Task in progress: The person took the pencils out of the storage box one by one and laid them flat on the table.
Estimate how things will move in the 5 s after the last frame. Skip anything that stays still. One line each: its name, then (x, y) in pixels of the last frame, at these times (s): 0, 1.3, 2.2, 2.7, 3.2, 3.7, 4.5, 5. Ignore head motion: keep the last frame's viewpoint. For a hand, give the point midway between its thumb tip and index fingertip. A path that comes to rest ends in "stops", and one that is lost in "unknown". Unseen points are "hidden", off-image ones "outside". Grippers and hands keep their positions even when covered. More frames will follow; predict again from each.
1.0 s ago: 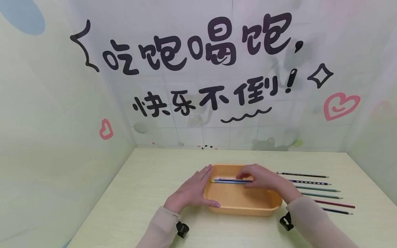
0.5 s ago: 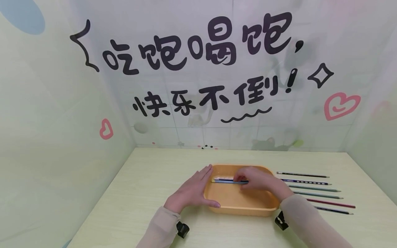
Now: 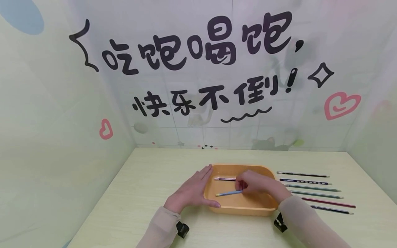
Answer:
light blue pencil with yellow eraser: (239, 192) (242, 190) (272, 192) (295, 197) (313, 203) (318, 211) (317, 213) (320, 213)
right hand: (234, 191) (241, 190) (269, 192) (293, 197) (313, 203) (317, 211) (315, 213) (308, 208)

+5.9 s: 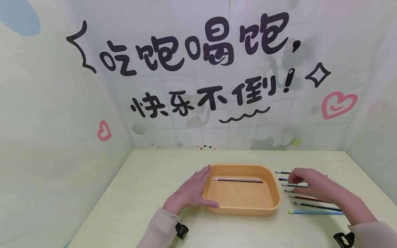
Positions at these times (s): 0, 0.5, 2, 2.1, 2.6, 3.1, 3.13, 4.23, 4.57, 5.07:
black and pink striped pencil: (238, 180) (238, 180) (238, 187) (239, 189) (238, 187) (243, 188) (244, 188) (290, 209) (307, 216) (316, 221)
right hand: (284, 188) (264, 182) (242, 188) (242, 188) (245, 186) (251, 187) (252, 188) (299, 210) (315, 218) (330, 223)

